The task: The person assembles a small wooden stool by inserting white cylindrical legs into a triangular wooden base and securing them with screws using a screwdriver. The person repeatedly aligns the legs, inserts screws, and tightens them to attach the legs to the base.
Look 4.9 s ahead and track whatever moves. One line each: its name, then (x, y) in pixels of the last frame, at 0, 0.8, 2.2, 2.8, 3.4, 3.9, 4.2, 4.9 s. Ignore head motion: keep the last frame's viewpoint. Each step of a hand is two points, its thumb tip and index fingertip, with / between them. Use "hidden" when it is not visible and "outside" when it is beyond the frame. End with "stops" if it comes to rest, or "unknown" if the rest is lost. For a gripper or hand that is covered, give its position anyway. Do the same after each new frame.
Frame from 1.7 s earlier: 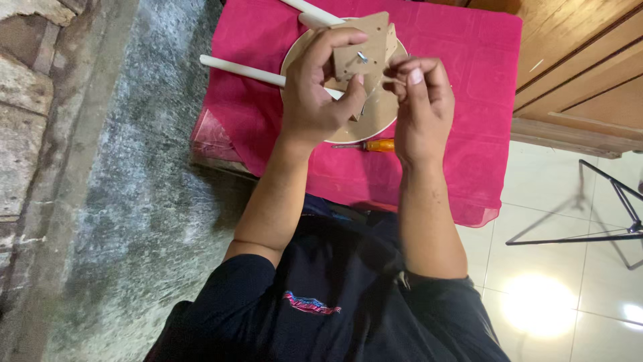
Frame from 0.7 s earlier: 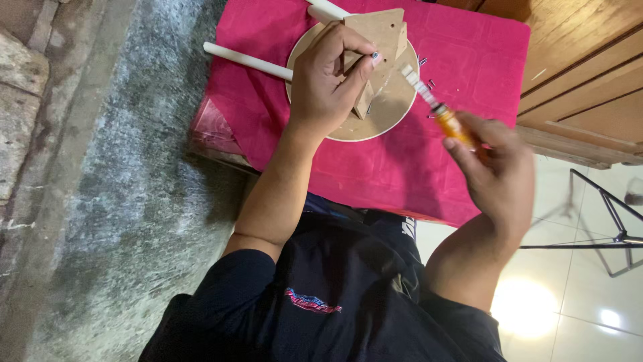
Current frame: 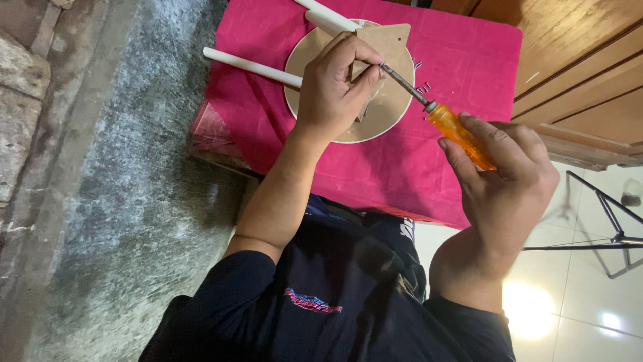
orange-handled screwdriver: (444, 119) (430, 105) (415, 97) (392, 102) (397, 97) (402, 103) (383, 122) (411, 103)
white stool leg with wooden mounting plate: (368, 44) (365, 41) (355, 37) (346, 35) (345, 37) (347, 46) (347, 46) (348, 40)
left hand: (379, 68)/(374, 62) (378, 62)/(374, 57) (367, 56)/(361, 30) (361, 56)/(338, 13) (356, 57)/outside (359, 65)/(332, 5) (362, 62)/(339, 7) (353, 70)/(346, 27)
right hand: (440, 142)/(471, 111) (455, 137)/(446, 129) (423, 132)/(481, 111) (397, 150)/(455, 116) (407, 124)/(458, 111) (413, 130)/(465, 113) (392, 167)/(411, 147) (438, 135)/(455, 128)

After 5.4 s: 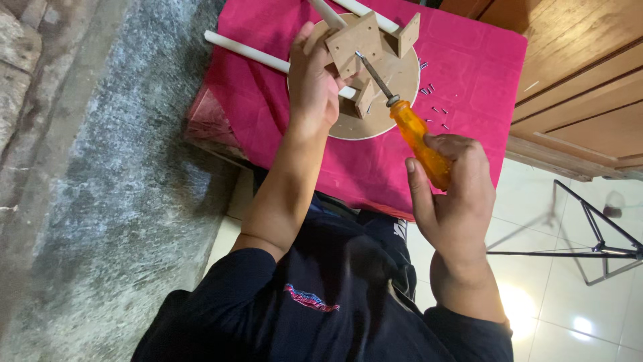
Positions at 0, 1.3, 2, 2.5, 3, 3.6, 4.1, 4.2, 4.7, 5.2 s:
orange-handled screwdriver: (405, 118) (398, 131) (394, 132) (396, 151) (385, 160) (389, 167) (387, 172) (388, 173) (385, 153) (385, 142)
white stool leg with wooden mounting plate: (348, 38) (342, 44) (340, 45) (350, 56) (349, 59) (354, 69) (361, 71) (363, 73) (355, 67) (352, 66)
left hand: (323, 43)/(315, 27) (343, 27)/(346, 26) (341, 31)/(339, 24) (355, 45)/(357, 33) (358, 53)/(360, 37) (361, 70)/(365, 49) (369, 75)/(371, 53) (370, 78)/(372, 56) (364, 61)/(359, 43) (354, 51)/(356, 36)
right hand: (410, 162)/(435, 146) (405, 158)/(421, 135) (398, 158)/(413, 131) (394, 170)/(414, 154) (387, 178)/(393, 166) (392, 179)/(400, 167) (387, 184)/(397, 171) (386, 183)/(396, 171) (389, 165)/(400, 153) (395, 105)/(378, 114)

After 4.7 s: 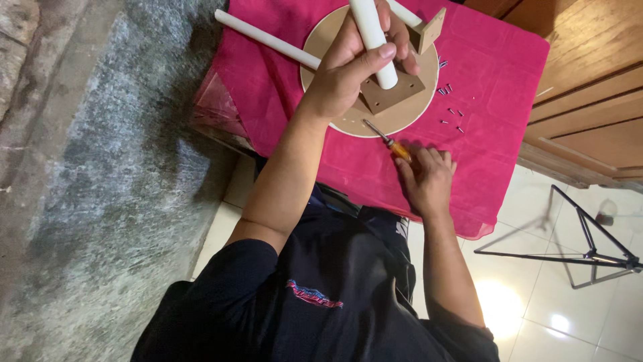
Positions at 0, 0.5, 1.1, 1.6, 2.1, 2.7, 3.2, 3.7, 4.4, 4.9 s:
orange-handled screwdriver: (395, 147) (401, 138) hidden hidden (393, 137) (526, 149) (509, 120) (523, 114) (573, 119) (598, 195)
white stool leg with wooden mounting plate: (380, 54) (376, 54) (391, 71) (391, 75) (376, 48) (395, 32) (399, 33) (391, 28) (421, 41) (416, 36)
left hand: (390, 49)/(387, 28) (380, 36)/(383, 20) (401, 72)/(400, 50) (394, 91)/(398, 70) (359, 22)/(362, 22) (363, 11)/outside (385, 22)/(401, 6) (379, 11)/(394, 17) (424, 37)/(427, 29) (398, 19)/(413, 25)
right hand: (398, 160)/(410, 148) (416, 99)/(396, 107) (410, 105)/(394, 98) (403, 111)/(396, 100) (399, 151)/(413, 135) (508, 149)/(540, 135) (489, 111)/(556, 93) (503, 114)/(552, 95) (580, 140)/(600, 109) (583, 201)/(629, 175)

